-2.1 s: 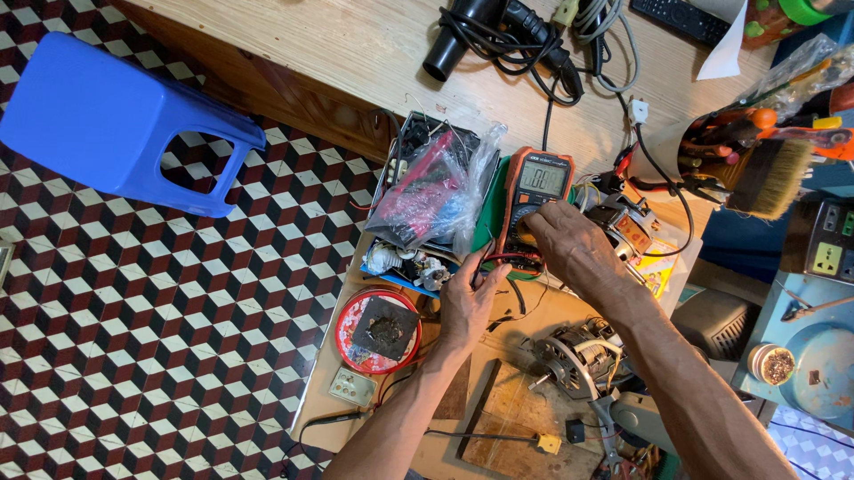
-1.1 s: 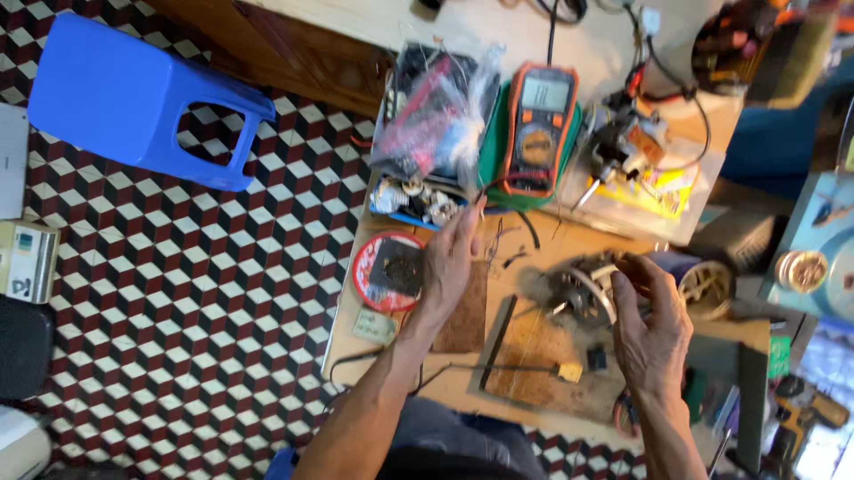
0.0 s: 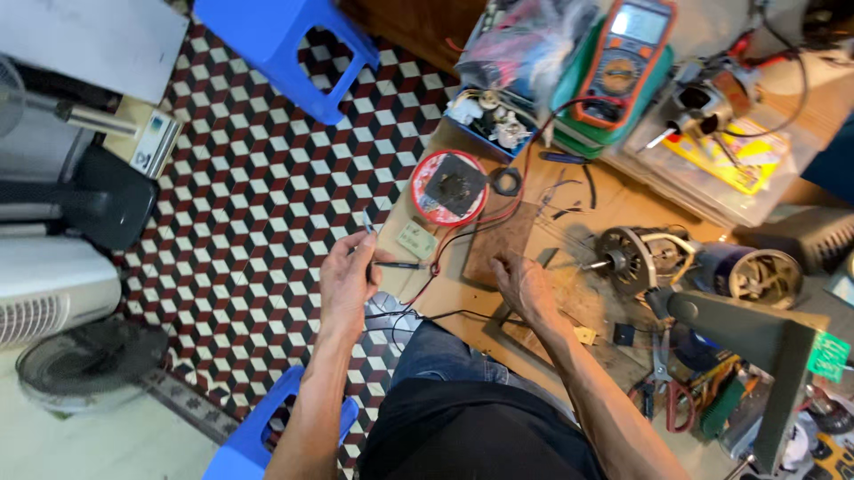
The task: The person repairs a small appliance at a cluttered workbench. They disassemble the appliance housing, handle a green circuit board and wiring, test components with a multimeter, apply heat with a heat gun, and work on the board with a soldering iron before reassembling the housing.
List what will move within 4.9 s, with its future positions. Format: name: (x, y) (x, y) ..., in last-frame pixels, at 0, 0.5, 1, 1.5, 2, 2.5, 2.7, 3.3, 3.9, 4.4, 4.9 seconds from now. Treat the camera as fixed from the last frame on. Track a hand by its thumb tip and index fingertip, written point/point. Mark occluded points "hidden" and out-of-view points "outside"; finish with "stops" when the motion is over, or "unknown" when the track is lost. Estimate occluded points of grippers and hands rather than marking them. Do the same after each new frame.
red multimeter test probe: (370, 243) (323, 332) (336, 352) (461, 353) (389, 354) (595, 346) (604, 323) (608, 371) (609, 387) (630, 384) (631, 390)
black multimeter test probe: (399, 264) (396, 260) (429, 341) outside outside (582, 377) (586, 369) (581, 409) (604, 400) (617, 395) (626, 416)
black power cord with yellow plug: (554, 329) (554, 329) (554, 329) (554, 329) (554, 329) (517, 347) (505, 346) (508, 356) (533, 375) (538, 371) (542, 366)
left hand: (369, 236)/(373, 237) (320, 318)/(330, 319) (339, 343)/(364, 342) (466, 324)/(494, 351) (389, 310)/(396, 310) (534, 336)/(511, 350) (531, 341)/(513, 346) (546, 359)/(533, 367) (558, 407)/(571, 391) (575, 378)/(575, 373) (583, 353)/(590, 355)
right hand: (489, 256)/(492, 254) (384, 278)/(387, 267) (424, 351)/(410, 320) outside outside (589, 380)/(562, 362) (617, 355)/(586, 329) (597, 399)/(587, 388) (607, 393)/(582, 378) (597, 384)/(588, 384) (623, 412)/(603, 399)

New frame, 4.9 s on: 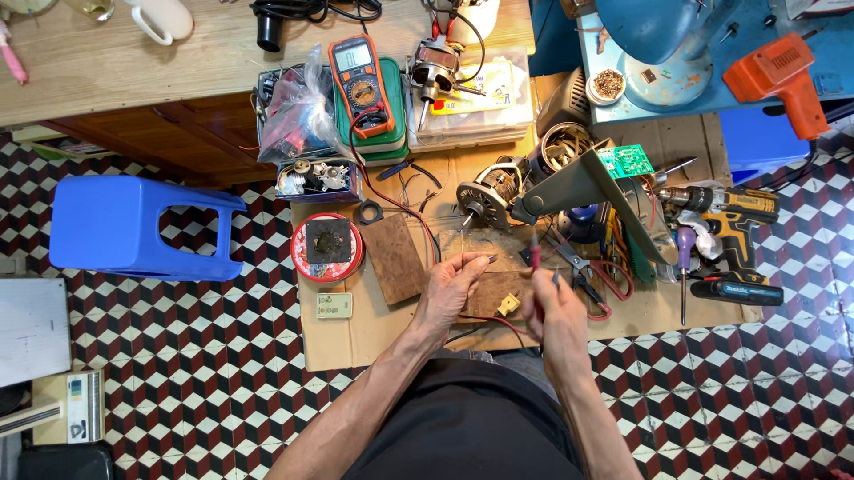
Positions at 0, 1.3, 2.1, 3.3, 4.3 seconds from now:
red multimeter test probe: (535, 259) (459, 311) (490, 320) (466, 315) (460, 319)
black multimeter test probe: (555, 284) (519, 309) (535, 282) (533, 294) (522, 281)
black power cord with yellow plug: (496, 309) (493, 321) (506, 271) (498, 274) (494, 264)
left hand: (484, 260)/(495, 260) (468, 278)/(464, 280) (506, 292)/(504, 293) (489, 306)/(485, 297) (483, 288)/(481, 289)
right hand: (541, 277)/(527, 283) (500, 295)/(529, 312) (534, 256)/(524, 278) (520, 258)/(510, 255) (517, 254)/(504, 249)

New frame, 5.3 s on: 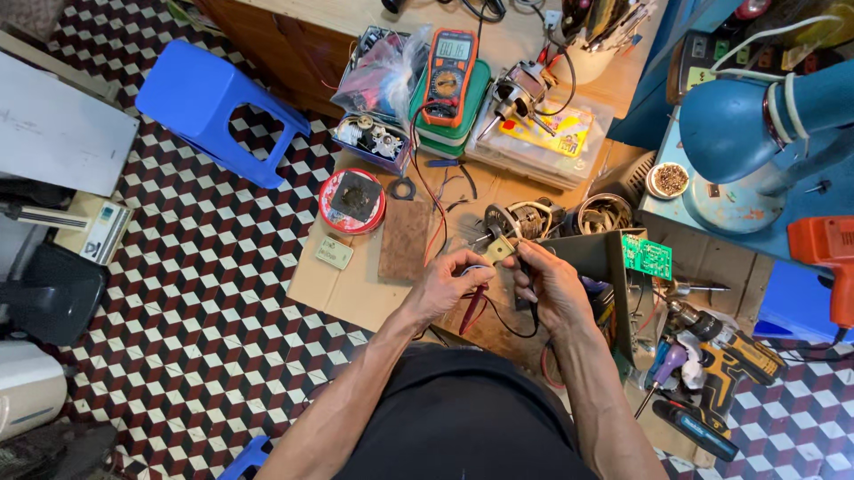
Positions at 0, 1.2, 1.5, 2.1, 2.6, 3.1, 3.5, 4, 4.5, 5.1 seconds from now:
red multimeter test probe: (472, 304) (475, 296) (483, 295) (514, 290) (496, 284) (495, 279) (499, 273) (503, 276) (503, 280) (485, 288)
black multimeter test probe: (526, 277) (502, 324) (507, 326) (530, 319) (510, 315) (518, 323) (515, 320) (515, 318) (510, 314) (515, 301)
black power cord with yellow plug: (496, 252) (492, 238) (492, 238) (492, 237) (497, 238) (495, 239) (491, 234) (489, 233) (489, 234) (482, 232)
left hand: (488, 272)/(489, 271) (482, 254)/(485, 252) (482, 253)/(486, 251) (485, 253)/(489, 250) (486, 263)/(487, 260) (487, 264)/(486, 260) (471, 252)/(488, 262) (479, 251)/(490, 255) (477, 251)/(490, 252) (472, 252)/(481, 250)
right hand: (525, 245)/(511, 242) (481, 280)/(480, 283) (486, 279)/(484, 283) (515, 275)/(509, 271) (487, 269)/(484, 250) (494, 269)/(483, 252) (500, 270)/(488, 250) (502, 270)/(497, 244) (499, 270)/(498, 245) (488, 282)/(484, 269)

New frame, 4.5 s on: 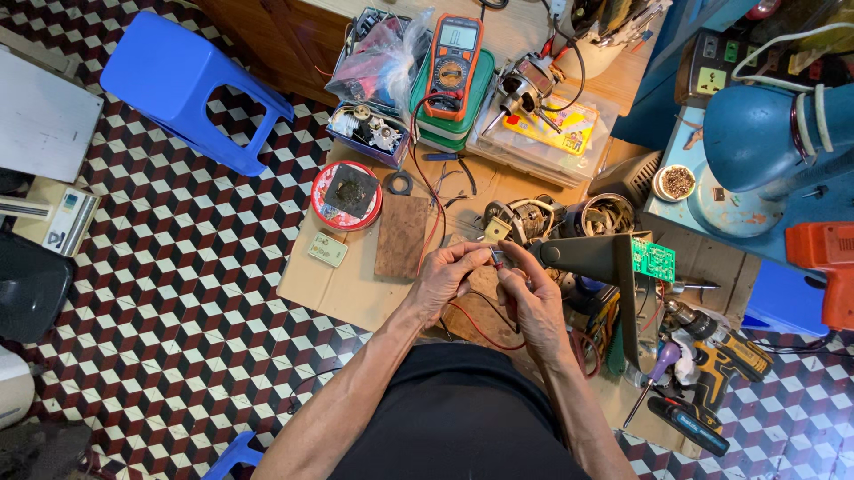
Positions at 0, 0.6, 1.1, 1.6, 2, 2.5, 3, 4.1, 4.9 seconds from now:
red multimeter test probe: (507, 280) (489, 289) (487, 305) (482, 310) (484, 311) (481, 301) (482, 304) (483, 305) (474, 279)
black multimeter test probe: (515, 315) (520, 302) (527, 321) (523, 270) (526, 273) (521, 282) (522, 286) (520, 296) (495, 321)
black power cord with yellow plug: (494, 233) (486, 231) (492, 245) (495, 259) (498, 262) (494, 266) (494, 269) (492, 267) (477, 248)
left hand: (481, 251)/(493, 252) (476, 251)/(485, 249) (481, 267)/(487, 264) (482, 280)/(485, 279) (485, 282)/(483, 285) (478, 274)/(473, 278) (478, 275)/(473, 281) (471, 271)/(472, 274) (455, 243)/(458, 249)
right hand: (505, 271)/(502, 244) (493, 283)/(487, 269) (540, 287)/(517, 285) (521, 243)/(508, 235) (525, 250)/(511, 243) (520, 256)/(508, 249) (521, 259)/(509, 251) (521, 266)/(506, 260) (473, 290)/(468, 293)

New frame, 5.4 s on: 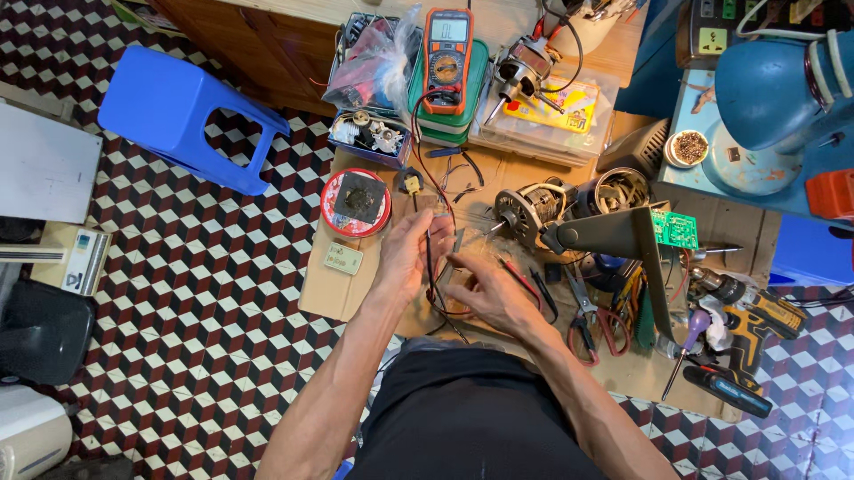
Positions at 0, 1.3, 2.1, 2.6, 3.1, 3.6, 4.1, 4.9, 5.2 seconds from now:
black power cord with yellow plug: (422, 233) (456, 229) (499, 224) (493, 220) (490, 228) (485, 238) (491, 227) (482, 224) (485, 224)
thin dark heat-shrink tubing: hidden (723, 259) (740, 216) (740, 211) (748, 217) (780, 233) (740, 221) (733, 210) (740, 213)
left hand: (429, 204)/(437, 206) (602, 256)/(609, 256) (680, 226)/(681, 236) (664, 225)/(668, 233) (669, 227)/(659, 239) (663, 228)/(646, 237) (659, 251)/(664, 249) (657, 231)/(657, 241) (655, 228)/(652, 241)
right hand: (448, 287)/(451, 265) (703, 255)/(682, 244) (701, 230)/(689, 227) (707, 224)/(690, 227) (698, 224)/(687, 226) (685, 232)/(682, 238) (679, 237)/(673, 243) (699, 225)/(693, 230) (693, 227)/(685, 228)

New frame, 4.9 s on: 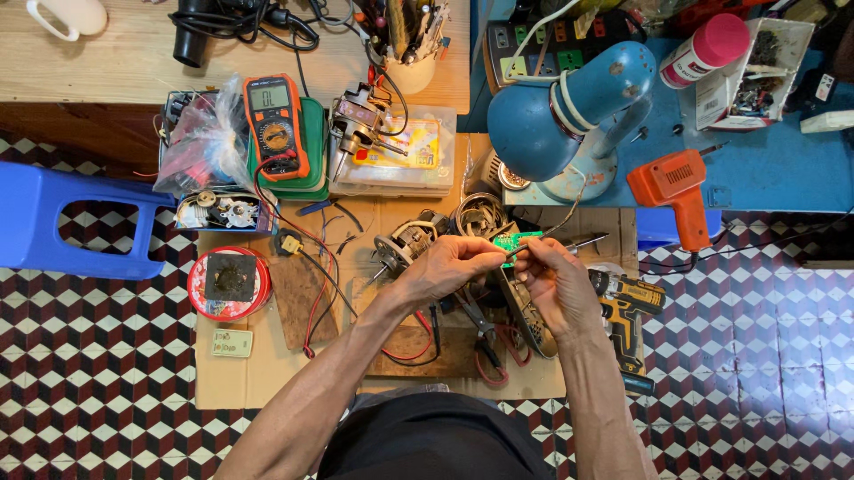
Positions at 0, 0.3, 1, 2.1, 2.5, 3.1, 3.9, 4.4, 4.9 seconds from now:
black power cord with yellow plug: (336, 288) (338, 287) (336, 290) (334, 285) (335, 287) (337, 291) (339, 294) (333, 305) (341, 317)
thin dark heat-shrink tubing: (562, 221) (567, 223) (572, 240) (555, 220) (555, 217) (567, 229) (568, 249) (560, 237) (490, 272)
left hand: (499, 258)/(506, 263) (496, 255)/(502, 264) (502, 259)/(499, 265) (509, 275)/(517, 266) (508, 279)/(518, 274) (497, 259)/(508, 263) (493, 260)/(502, 270) (494, 260)/(502, 265) (396, 260)/(398, 255)
right hand: (538, 241)/(536, 246) (532, 244)/(529, 245) (548, 248)/(537, 253) (532, 242)/(532, 245) (527, 242)/(528, 245) (528, 246)/(528, 245) (538, 255)/(528, 256) (533, 251)/(531, 254) (522, 269)/(518, 267)

